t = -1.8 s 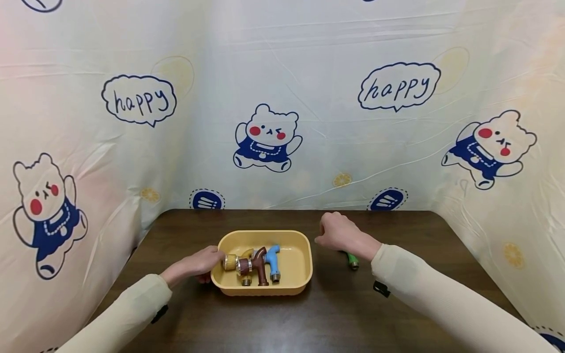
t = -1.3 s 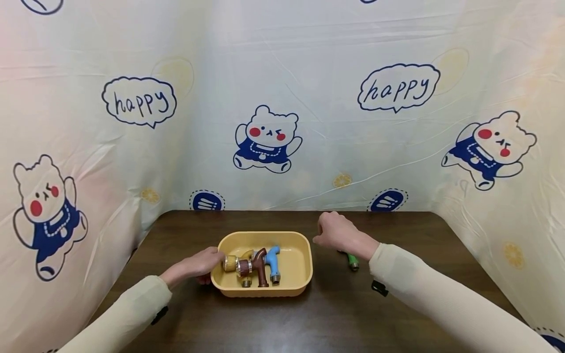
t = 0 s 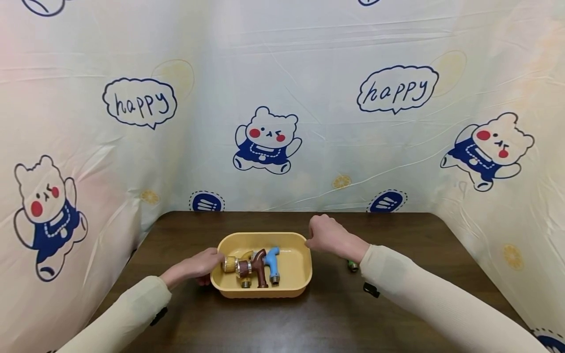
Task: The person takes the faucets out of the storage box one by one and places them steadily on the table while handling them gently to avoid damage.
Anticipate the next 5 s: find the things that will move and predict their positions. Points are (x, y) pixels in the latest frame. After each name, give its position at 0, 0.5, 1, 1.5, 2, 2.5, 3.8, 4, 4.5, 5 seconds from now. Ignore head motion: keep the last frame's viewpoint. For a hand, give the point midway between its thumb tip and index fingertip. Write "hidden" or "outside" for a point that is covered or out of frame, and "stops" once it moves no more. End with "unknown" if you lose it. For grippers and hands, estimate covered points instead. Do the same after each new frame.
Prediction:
right hand: (304, 244) (300, 245) (294, 248) (289, 254) (283, 257) (278, 257) (264, 269) (262, 269) (259, 271) (256, 273)

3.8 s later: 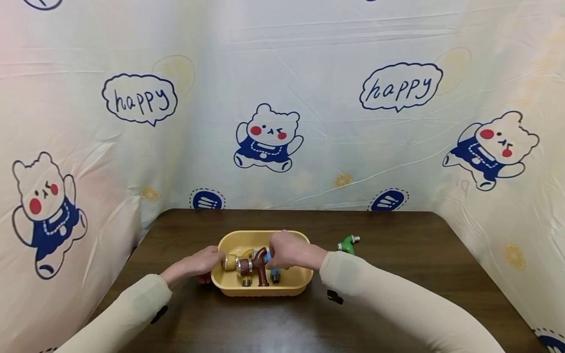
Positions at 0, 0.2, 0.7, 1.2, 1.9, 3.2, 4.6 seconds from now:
right hand: (265, 268) (263, 268) (260, 270) (257, 272) (253, 273) (253, 274) (259, 261)

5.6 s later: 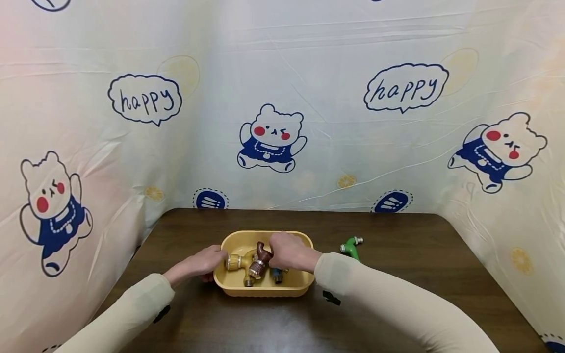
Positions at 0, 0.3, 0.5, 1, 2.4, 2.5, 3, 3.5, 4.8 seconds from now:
brown faucet: (263, 258) (264, 259) (259, 254) (259, 259) (267, 256) (267, 255) (269, 257) (272, 255) (280, 254)
right hand: (267, 260) (266, 261) (262, 261) (261, 262) (269, 261) (269, 261) (272, 261) (274, 260) (281, 259)

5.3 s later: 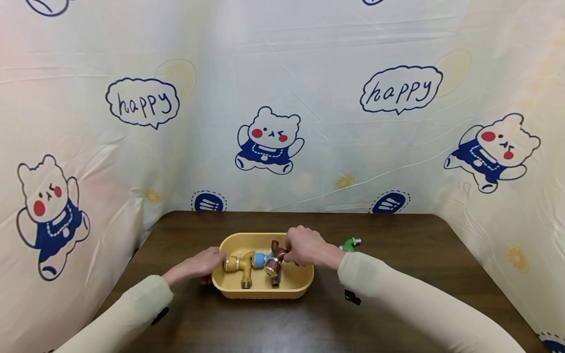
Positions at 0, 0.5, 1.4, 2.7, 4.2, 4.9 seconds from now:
brown faucet: (278, 255) (281, 254) (286, 252) (294, 247) (304, 248) (310, 249)
right hand: (280, 261) (283, 259) (287, 257) (295, 252) (305, 255) (309, 257)

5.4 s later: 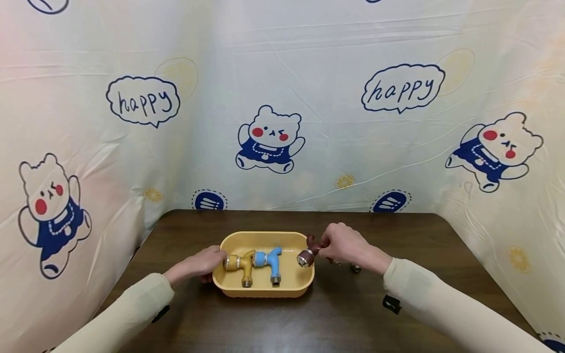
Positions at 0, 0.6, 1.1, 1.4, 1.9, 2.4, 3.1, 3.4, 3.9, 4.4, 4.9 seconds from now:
brown faucet: (313, 249) (319, 249) (323, 248) (327, 249) (331, 250) (334, 250) (340, 251) (341, 251) (344, 250) (349, 250) (357, 251)
right hand: (313, 255) (320, 255) (325, 255) (327, 255) (332, 256) (337, 257) (342, 258) (343, 258) (346, 258) (350, 258) (357, 261)

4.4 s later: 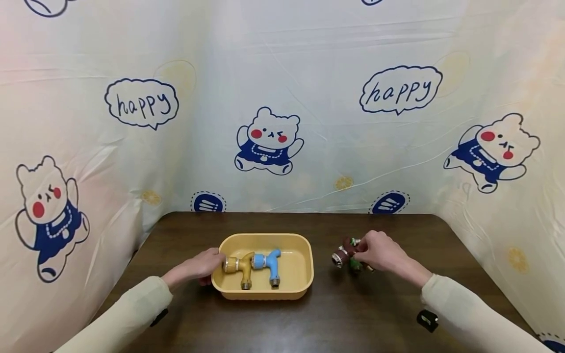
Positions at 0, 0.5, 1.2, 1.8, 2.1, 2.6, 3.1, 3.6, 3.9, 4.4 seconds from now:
brown faucet: (349, 251) (356, 252) (362, 251) (366, 252) (371, 251) (375, 251) (380, 250) (385, 249) (389, 249) (393, 250)
right hand: (349, 260) (356, 262) (362, 262) (367, 262) (372, 261) (376, 260) (383, 259) (388, 258) (391, 258) (394, 258)

